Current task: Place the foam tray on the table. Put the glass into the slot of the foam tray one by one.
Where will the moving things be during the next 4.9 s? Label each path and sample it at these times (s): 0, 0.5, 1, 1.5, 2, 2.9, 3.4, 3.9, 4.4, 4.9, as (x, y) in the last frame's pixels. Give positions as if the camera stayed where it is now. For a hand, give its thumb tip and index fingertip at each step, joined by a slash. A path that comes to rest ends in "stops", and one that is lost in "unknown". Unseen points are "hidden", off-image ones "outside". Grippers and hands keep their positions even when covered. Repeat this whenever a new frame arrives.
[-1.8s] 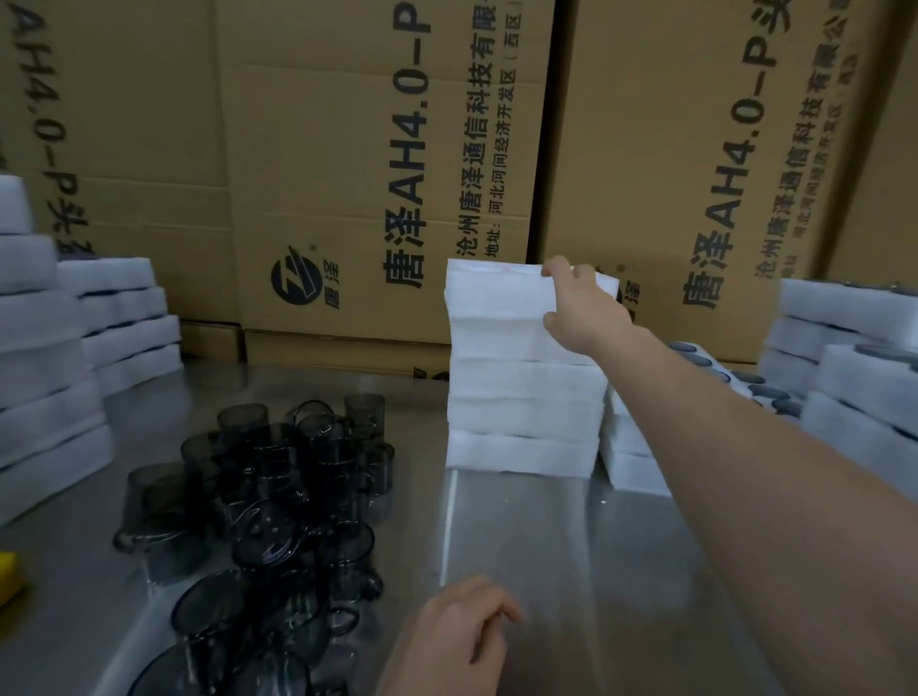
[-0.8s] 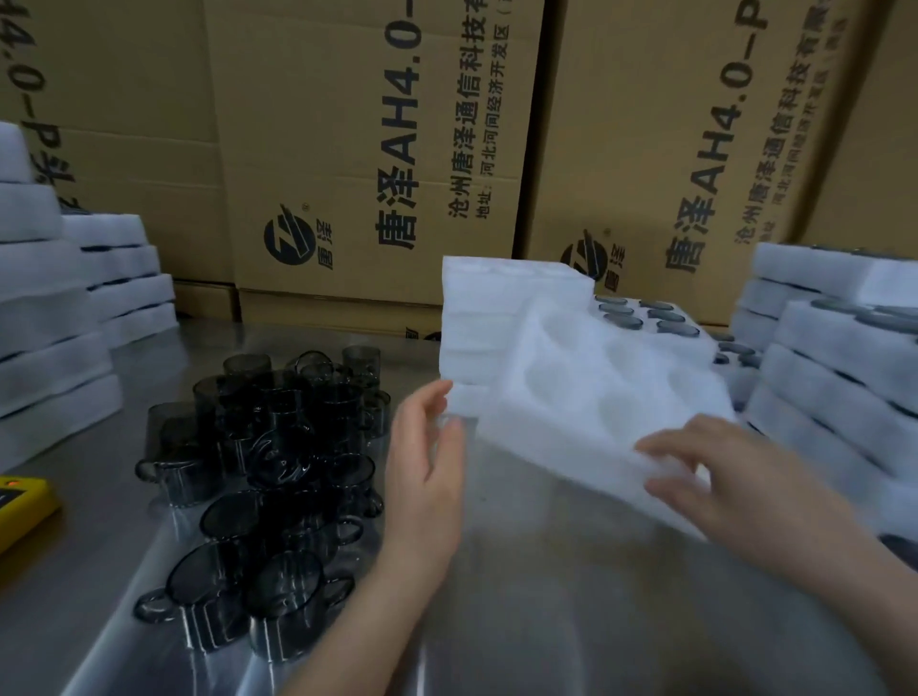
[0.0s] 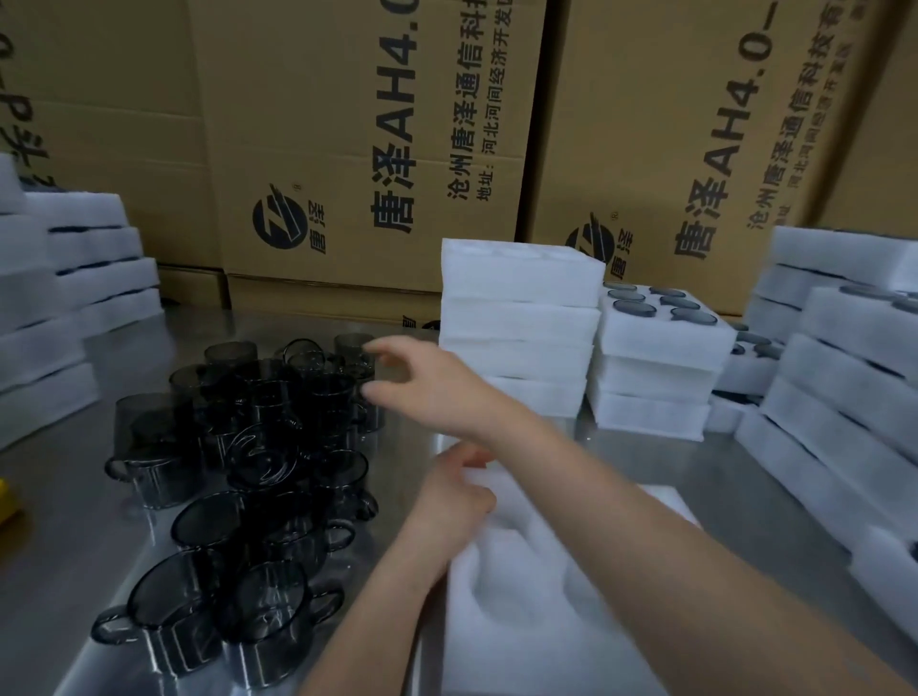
white foam tray with slots: (574, 588) (596, 591) stops
smoky glass cup with handle: (328, 402) (332, 395) (475, 383) (581, 454) (583, 464) (559, 446) (586, 475) (586, 477) (563, 439) (581, 494)
right hand: (365, 384)/(362, 343) (325, 404)/(343, 371) (458, 387)/(492, 360) (572, 447)/(555, 417) (558, 477)/(559, 429) (586, 452)/(551, 418) (548, 492)/(582, 454) (587, 435)/(592, 454) (602, 427)/(546, 419) (567, 456)/(609, 466)

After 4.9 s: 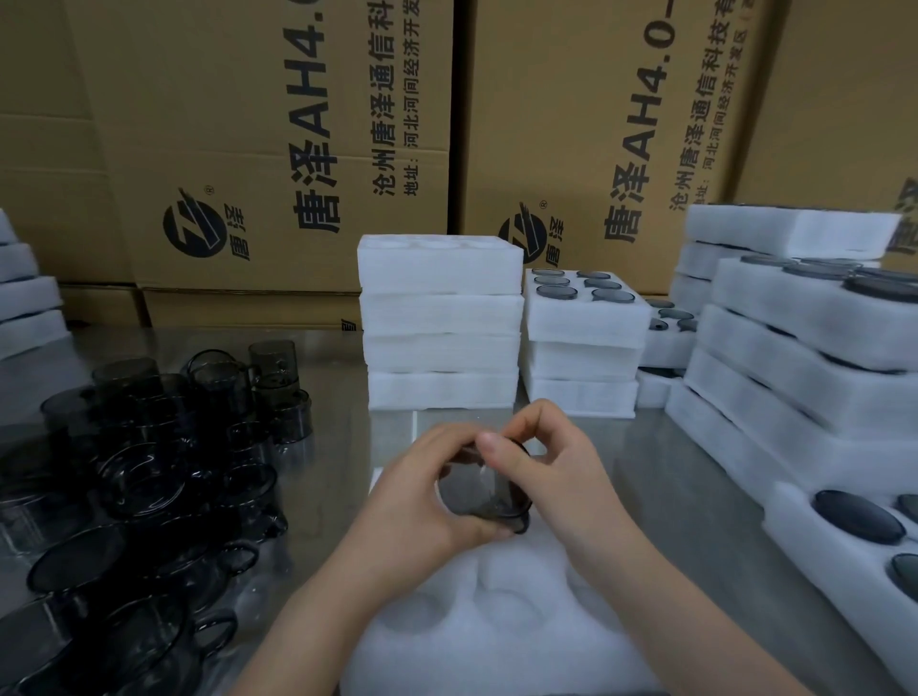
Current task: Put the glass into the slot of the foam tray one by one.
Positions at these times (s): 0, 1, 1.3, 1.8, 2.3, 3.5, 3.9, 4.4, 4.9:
smoky glass cup with handle: (480, 484) (485, 475) (469, 440) (456, 446) (454, 439) (476, 445) (491, 457) (500, 449) (499, 461)
left hand: (512, 535)/(510, 441) (518, 526)/(505, 437) (490, 459)/(459, 412) (486, 463)/(452, 413) (494, 468)/(459, 395) (478, 446)/(479, 376) (516, 492)/(506, 393) (490, 491)/(496, 412) (515, 514)/(509, 403)
right hand: (467, 446)/(508, 451) (505, 419)/(510, 449) (507, 424)/(479, 396) (489, 426)/(507, 454) (484, 436)/(478, 473) (490, 426)/(462, 395) (497, 421)/(469, 412) (523, 392)/(458, 418) (519, 405)/(481, 424)

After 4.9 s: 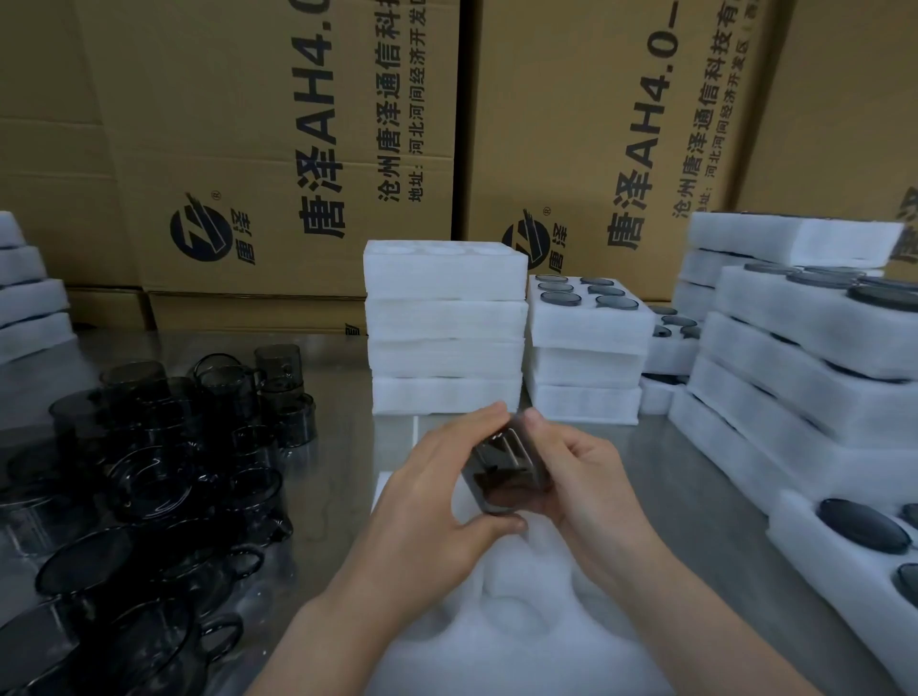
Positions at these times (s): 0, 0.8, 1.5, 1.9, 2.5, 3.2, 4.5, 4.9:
smoky glass cup with handle: (505, 466) (503, 456) (474, 454) (451, 478) (421, 502) (417, 510) (428, 512) (428, 512)
left hand: (521, 520)/(515, 409) (536, 511)/(508, 407) (400, 409)/(421, 416) (407, 477)/(427, 475) (382, 464)/(413, 459) (391, 472)/(412, 475) unknown
right hand: (525, 411)/(486, 430) (544, 401)/(496, 431) (483, 471)/(487, 418) (472, 505)/(446, 463) (418, 504)/(379, 461) (424, 501)/(362, 474) (290, 500)/(247, 483) (274, 494)/(281, 491)

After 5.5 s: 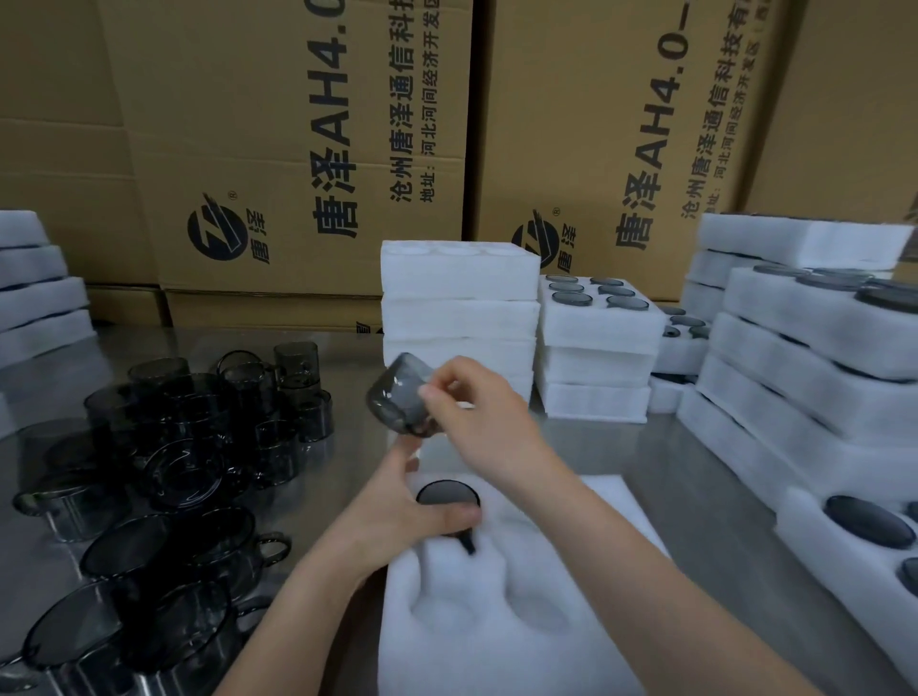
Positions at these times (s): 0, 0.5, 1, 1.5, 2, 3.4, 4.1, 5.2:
smoky glass cup with handle: (404, 395) (504, 473) (502, 459) (505, 467) (471, 435) (487, 462) (480, 456) (464, 439)
left hand: (485, 515)/(435, 416) (517, 509)/(506, 403) (506, 492)/(493, 418) (527, 500)/(508, 415) (482, 474)/(463, 393) (501, 499)/(483, 420) (499, 494)/(485, 422) (479, 448)/(478, 413)
right hand: (419, 388)/(429, 403) (493, 476)/(507, 422) (469, 469)/(508, 426) (481, 434)/(517, 439) (495, 440)/(482, 400) (489, 455)/(494, 417) (498, 456)/(491, 414) (520, 428)/(491, 445)

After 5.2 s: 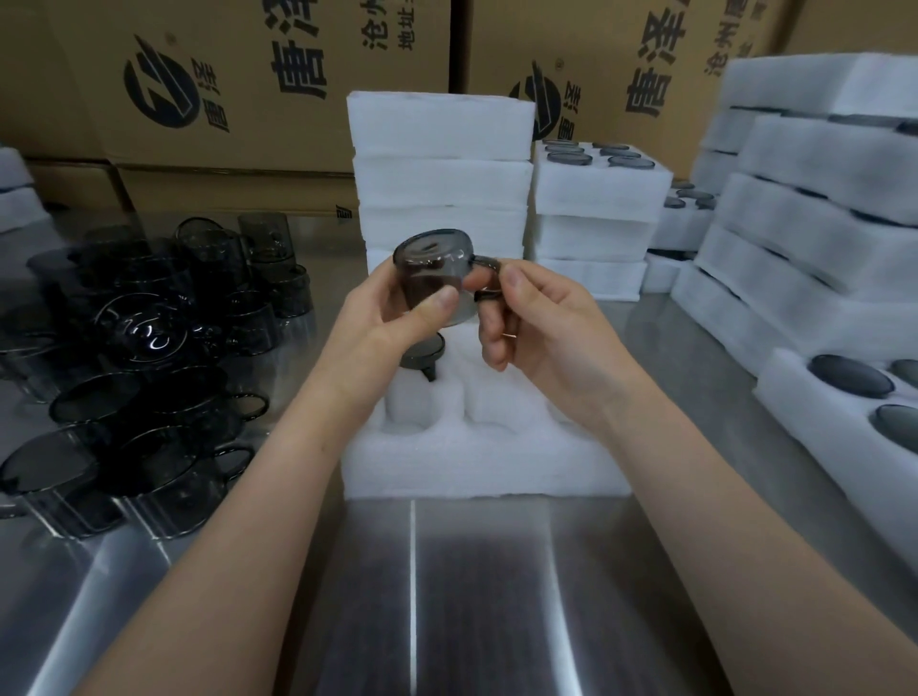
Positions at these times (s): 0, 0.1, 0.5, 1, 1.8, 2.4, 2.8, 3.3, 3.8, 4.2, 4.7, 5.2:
smoky glass cup with handle: (435, 276) (434, 278) (443, 284) (461, 290) (492, 304) (481, 297) (487, 291) (488, 302) (494, 282) (499, 301) (481, 341) (474, 346)
left hand: (454, 294)/(455, 262) (444, 282)/(456, 270) (444, 282)/(463, 282) (450, 292)/(447, 238) (489, 358)/(478, 270) (494, 344)/(475, 257) (497, 346)/(475, 244) (506, 354)/(494, 245) (468, 330)/(479, 208) (387, 317)/(412, 298) (382, 329)/(414, 311) (332, 297)/(359, 298)
right hand: (499, 271)/(466, 288) (492, 275)/(460, 280) (496, 255)/(478, 300) (490, 264)/(475, 252) (523, 265)/(494, 264) (513, 251)/(464, 284) (513, 244)/(441, 273) (538, 240)/(484, 245) (523, 242)/(494, 246) (521, 307)/(503, 245) (485, 355)/(442, 313) (471, 348)/(447, 319)

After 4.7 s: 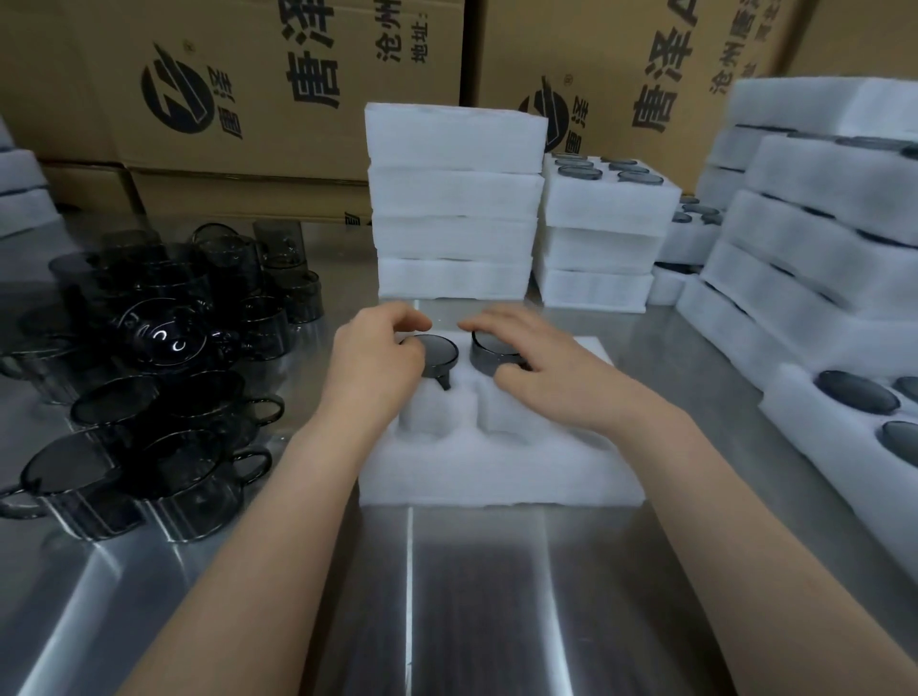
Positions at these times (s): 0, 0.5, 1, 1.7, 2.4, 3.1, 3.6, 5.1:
smoky glass cup with handle: (214, 410) (217, 413) (221, 415) (260, 405) (494, 298) (524, 328) (525, 323) (484, 283)
left hand: (397, 337)/(428, 320) (352, 306)/(379, 307) (272, 411)/(290, 396) (321, 409)/(325, 372) (528, 326)/(525, 227) (537, 370)/(539, 280) (527, 367)/(534, 277) (514, 315)/(475, 247)
right hand: (499, 365)/(456, 322) (484, 358)/(460, 329) (485, 353)/(458, 328) (481, 354)/(456, 333) (552, 258)/(519, 252) (531, 282)/(538, 302) (488, 345)/(524, 288) (539, 299)/(513, 323)

